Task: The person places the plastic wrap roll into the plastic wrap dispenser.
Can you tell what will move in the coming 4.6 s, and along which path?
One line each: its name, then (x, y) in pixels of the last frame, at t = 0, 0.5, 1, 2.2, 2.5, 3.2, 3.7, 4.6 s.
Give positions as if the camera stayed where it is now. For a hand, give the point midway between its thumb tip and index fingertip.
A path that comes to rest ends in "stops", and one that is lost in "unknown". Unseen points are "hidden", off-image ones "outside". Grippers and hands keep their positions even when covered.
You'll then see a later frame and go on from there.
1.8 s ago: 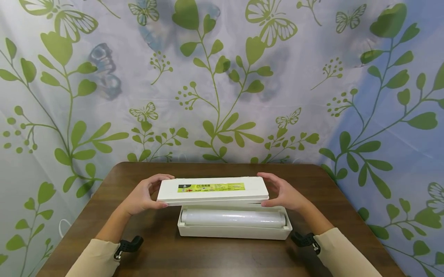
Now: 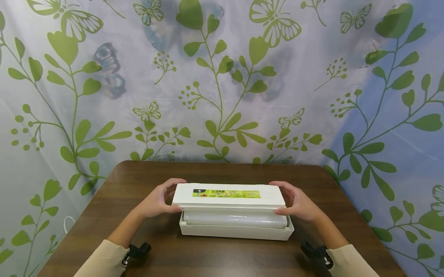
white dispenser lid with green label: (228, 195) (232, 199) (233, 204) (237, 209) stops
left hand: (187, 195) (189, 200) (191, 203) (193, 208) (193, 208) (193, 209) (193, 210) (192, 214)
right hand: (277, 197) (280, 202) (282, 206) (286, 213) (286, 213) stops

